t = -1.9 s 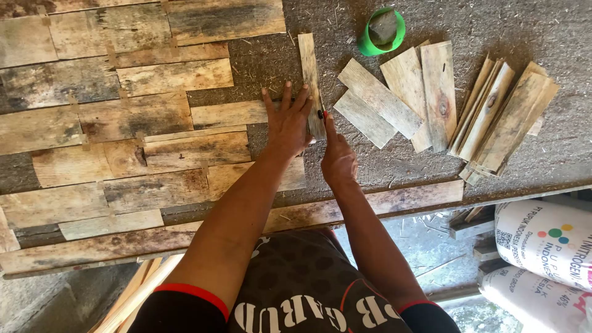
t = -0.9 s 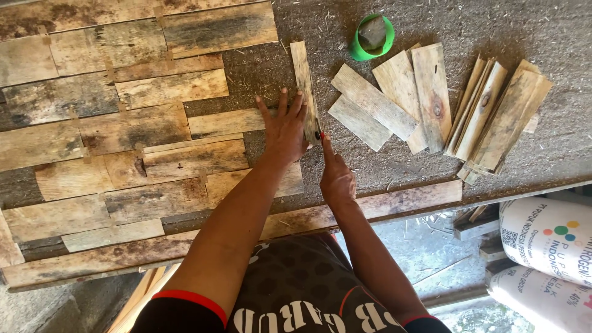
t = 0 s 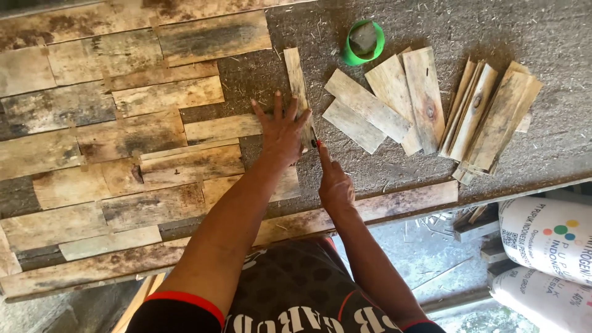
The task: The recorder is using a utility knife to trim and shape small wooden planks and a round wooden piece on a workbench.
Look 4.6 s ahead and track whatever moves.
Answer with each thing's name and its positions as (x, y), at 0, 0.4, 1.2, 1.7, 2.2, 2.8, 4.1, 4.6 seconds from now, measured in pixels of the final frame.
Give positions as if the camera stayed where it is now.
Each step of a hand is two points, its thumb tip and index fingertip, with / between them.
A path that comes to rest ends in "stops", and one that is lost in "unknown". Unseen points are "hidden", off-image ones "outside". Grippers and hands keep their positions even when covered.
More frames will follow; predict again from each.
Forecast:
red utility knife: (318, 144) (320, 152) (321, 165) (366, 163) (379, 167) (379, 167) (371, 159) (373, 158)
narrow wooden strip: (298, 95) (299, 96) (297, 95) (299, 98) (300, 101) (300, 99) (292, 102) (288, 102)
left hand: (300, 150)/(311, 109) (299, 146)/(311, 108) (302, 153)/(308, 109) (307, 152)/(301, 117) (303, 156)/(306, 145) (303, 161)/(304, 151) (256, 143)/(257, 139) (195, 152)/(186, 139)
right hand: (331, 181)/(326, 145) (333, 188)/(327, 151) (336, 200)/(326, 163) (370, 176)/(373, 178) (319, 147)/(323, 140) (313, 146)/(320, 145) (367, 160)/(371, 158) (289, 144)/(306, 129)

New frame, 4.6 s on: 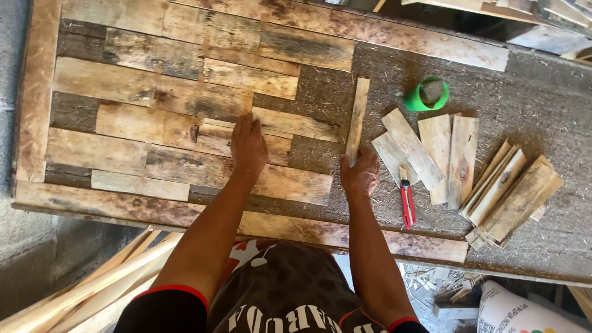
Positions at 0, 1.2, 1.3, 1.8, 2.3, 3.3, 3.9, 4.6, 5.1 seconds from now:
narrow wooden strip: (357, 121) (286, 108) (286, 109) (288, 109) stops
left hand: (259, 133)/(256, 119) (261, 132)/(256, 119) (261, 132)/(257, 120) (260, 136)/(258, 122) (261, 135)/(258, 122) (262, 138)/(257, 122) (261, 136)/(257, 122) (261, 134)/(257, 123) (247, 128)/(242, 115)
right hand: (342, 157)/(362, 150) (328, 122)/(325, 119) (328, 121)/(325, 120) (328, 121)/(326, 116) (329, 120)/(329, 110) (338, 117)/(343, 126) (339, 119)/(345, 128) (340, 121)/(347, 126) (336, 146)/(342, 137)

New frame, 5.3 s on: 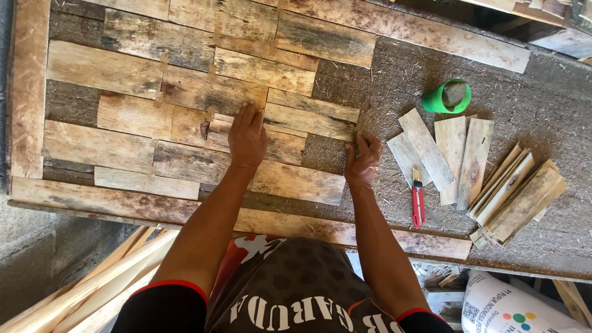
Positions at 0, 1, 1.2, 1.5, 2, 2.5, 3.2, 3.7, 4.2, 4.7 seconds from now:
red utility knife: (418, 200) (418, 200) (418, 200) (418, 200) (418, 200) (418, 200) (418, 200) (403, 194) stops
left hand: (261, 124)/(259, 111) (262, 124)/(261, 113) (263, 124)/(261, 112) (265, 123)/(262, 115) (290, 127)/(286, 109) (280, 127)/(284, 106) (289, 116)/(284, 97) (279, 194)/(275, 180) (298, 227)/(297, 226) (275, 263)/(270, 263)
right hand: (346, 146)/(356, 135) (346, 143)/(353, 132) (340, 144)/(354, 120) (332, 144)/(345, 118) (329, 142)/(343, 117) (330, 141)/(347, 116) (378, 193)/(378, 188) (392, 204)/(412, 197) (404, 211)/(417, 204) (385, 233)/(397, 226)

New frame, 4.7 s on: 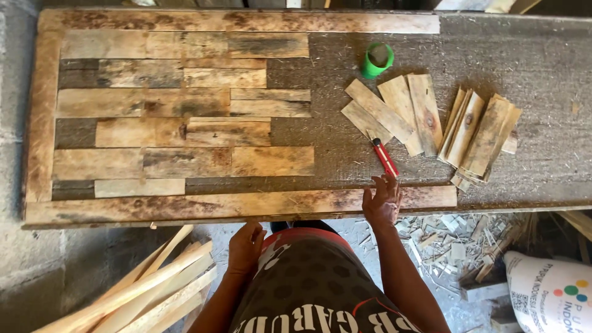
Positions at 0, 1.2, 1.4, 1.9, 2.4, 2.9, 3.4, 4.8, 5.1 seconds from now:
red utility knife: (384, 156) (384, 156) (384, 156) (384, 156) (384, 156) (384, 156) (382, 158) (342, 150) (342, 151)
long pale wooden plank: (379, 111) (379, 111) (379, 111) (379, 111) (379, 111) (379, 111) (379, 111) (379, 111) (369, 102)
wooden plank with reddish knot: (426, 114) (426, 114) (426, 114) (426, 114) (426, 114) (426, 114) (424, 110) (467, 104) (472, 101)
wide cream wooden plank: (400, 107) (400, 107) (400, 107) (400, 107) (400, 107) (400, 107) (402, 101) (444, 88) (441, 92)
stack of thin wooden planks: (477, 135) (491, 145) (492, 135) (527, 118) (525, 114) (549, 123) (549, 138) stops
left hand: (264, 231)/(259, 231) (305, 213)/(302, 210) (348, 185)/(343, 180) (380, 162)/(366, 156) (375, 164)/(359, 154) (379, 163)/(360, 153) (387, 154)/(366, 152) (340, 146)/(337, 152) (341, 146)/(336, 151)
right hand: (365, 189)/(374, 178) (431, 179)/(450, 156) (445, 168)/(456, 144) (478, 149)/(490, 128) (463, 125)/(472, 104) (490, 125)/(497, 111) (411, 151)/(430, 117) (411, 130)/(431, 107) (398, 130)/(397, 108)

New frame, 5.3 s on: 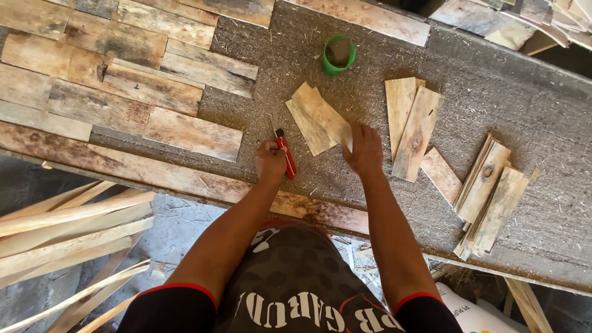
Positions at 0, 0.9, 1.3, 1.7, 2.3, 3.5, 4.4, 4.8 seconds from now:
red utility knife: (285, 152) (291, 152) (291, 152) (291, 151) (296, 156) (329, 150) (338, 141) (333, 139)
long pale wooden plank: (324, 115) (406, 135) stops
short wide wooden plank: (309, 127) (319, 120) (323, 116) (318, 123) (318, 123) (307, 124) (308, 127) (308, 136)
round brown tape roll: hidden hidden hidden hidden hidden outside (280, 57) (283, 91)
left hand: (284, 147)/(279, 147) (266, 158)/(263, 163) (261, 182)/(258, 182) (267, 181)/(265, 183) (298, 78)/(290, 76) outside (275, 87)/(280, 47) (277, 118)/(281, 79)
right hand: (347, 146)/(352, 122) (326, 145)/(349, 131) (334, 136)/(339, 138) (294, 157)/(309, 144) (307, 167)/(308, 158) (295, 157)/(329, 145) (294, 159)/(334, 139) (297, 166)/(333, 144)

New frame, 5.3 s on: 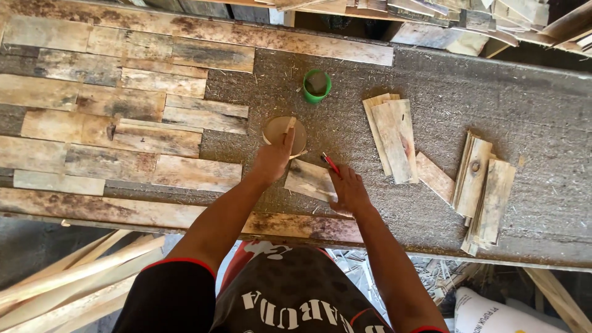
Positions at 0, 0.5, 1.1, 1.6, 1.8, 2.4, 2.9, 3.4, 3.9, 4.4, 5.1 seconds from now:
red utility knife: (332, 166) (351, 184) (368, 182) (331, 172) (337, 170) (327, 169) (328, 168) (333, 163) (331, 158) (352, 166) (341, 189)
short wide wooden plank: (311, 180) (315, 177) (315, 177) (314, 176) (319, 175) (320, 169) stops
strip of brown paper tape: hidden (298, 154) (324, 111) (225, 163) (237, 196) (309, 191) (315, 189) (319, 185) (317, 181) (331, 179) (316, 174)
left hand: (279, 162)/(289, 126) (280, 155)/(285, 148) (317, 112)/(315, 117) (209, 172)/(209, 170) (225, 198)/(226, 197) (304, 200)/(303, 202) (315, 189)/(313, 187) (319, 186)/(315, 184) (317, 185)/(317, 185) (318, 183)/(319, 178) (321, 178)/(324, 168)
right hand: (331, 204)/(332, 170) (334, 214)/(346, 187) (351, 202)/(358, 188) (325, 198)/(328, 178) (332, 193)/(334, 176) (318, 184)/(316, 183) (320, 189)/(320, 190) (321, 183)/(323, 182) (321, 177)/(323, 175) (348, 186)/(343, 182) (357, 199)/(349, 187)

